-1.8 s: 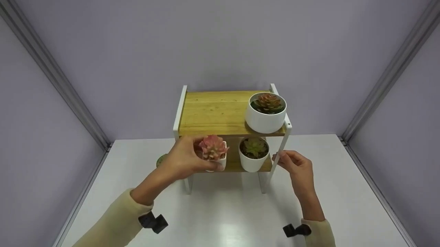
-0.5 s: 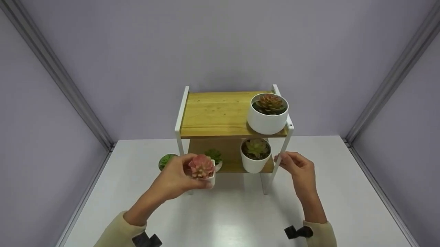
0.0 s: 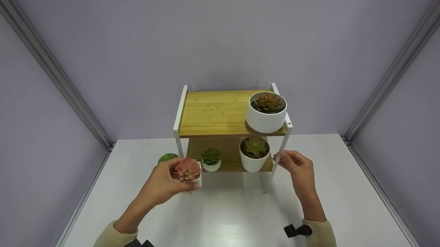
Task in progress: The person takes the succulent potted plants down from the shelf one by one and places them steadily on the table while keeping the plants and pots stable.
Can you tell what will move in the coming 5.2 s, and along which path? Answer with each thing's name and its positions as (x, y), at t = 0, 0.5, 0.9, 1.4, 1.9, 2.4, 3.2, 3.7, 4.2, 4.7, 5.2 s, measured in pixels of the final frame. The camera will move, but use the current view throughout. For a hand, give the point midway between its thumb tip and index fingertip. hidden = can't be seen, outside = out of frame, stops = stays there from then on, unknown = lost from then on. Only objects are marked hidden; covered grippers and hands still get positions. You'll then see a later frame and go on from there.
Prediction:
pink succulent in small square white pot: (189, 172) (173, 171) (167, 174) (162, 176) (161, 178) (160, 180) (165, 185) (168, 187) stops
left hand: (198, 173) (182, 170) (176, 173) (171, 176) (169, 176) (167, 178) (170, 183) (172, 186) stops

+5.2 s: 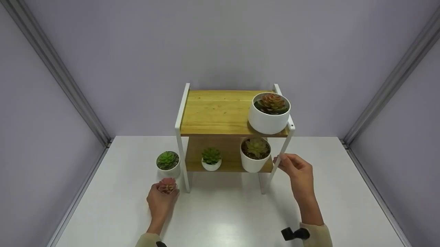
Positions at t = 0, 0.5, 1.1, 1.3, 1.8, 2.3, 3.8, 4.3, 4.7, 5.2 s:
left hand: (171, 185) (171, 185) (170, 186) (170, 186) (170, 186) (170, 183) (180, 159) (183, 154) (184, 153) (186, 151)
right hand: (278, 155) (278, 155) (279, 155) (278, 155) (279, 155) (279, 156) (292, 149) (297, 143) (287, 135) (284, 123)

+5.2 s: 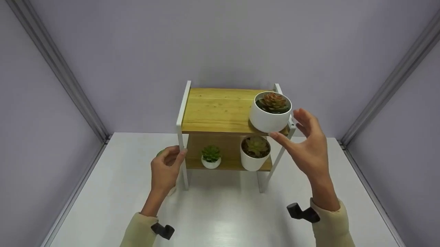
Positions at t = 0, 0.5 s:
right hand: (285, 122) (280, 111)

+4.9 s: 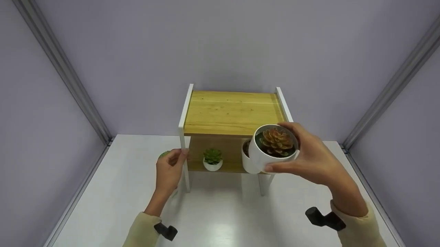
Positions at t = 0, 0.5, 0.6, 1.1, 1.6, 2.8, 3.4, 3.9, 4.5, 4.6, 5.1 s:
orange-red succulent in wide round white pot: (274, 148) (279, 160) (279, 163) (284, 175) (298, 182) (313, 185) (311, 186) (308, 183) (306, 180) (306, 180) (302, 179)
right hand: (269, 145) (273, 157) (274, 159) (280, 170) (294, 176) (310, 179) (310, 180) (306, 176) (306, 174) (306, 175) (302, 175)

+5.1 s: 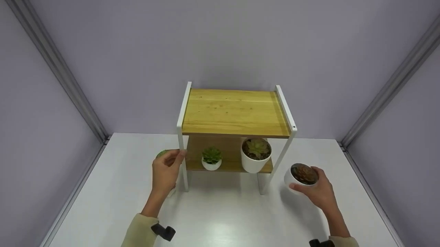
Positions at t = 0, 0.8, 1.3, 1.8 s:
orange-red succulent in wide round white pot: (301, 178) (297, 174) (294, 173) (292, 173)
right hand: (301, 173) (297, 170) (294, 169) (293, 169)

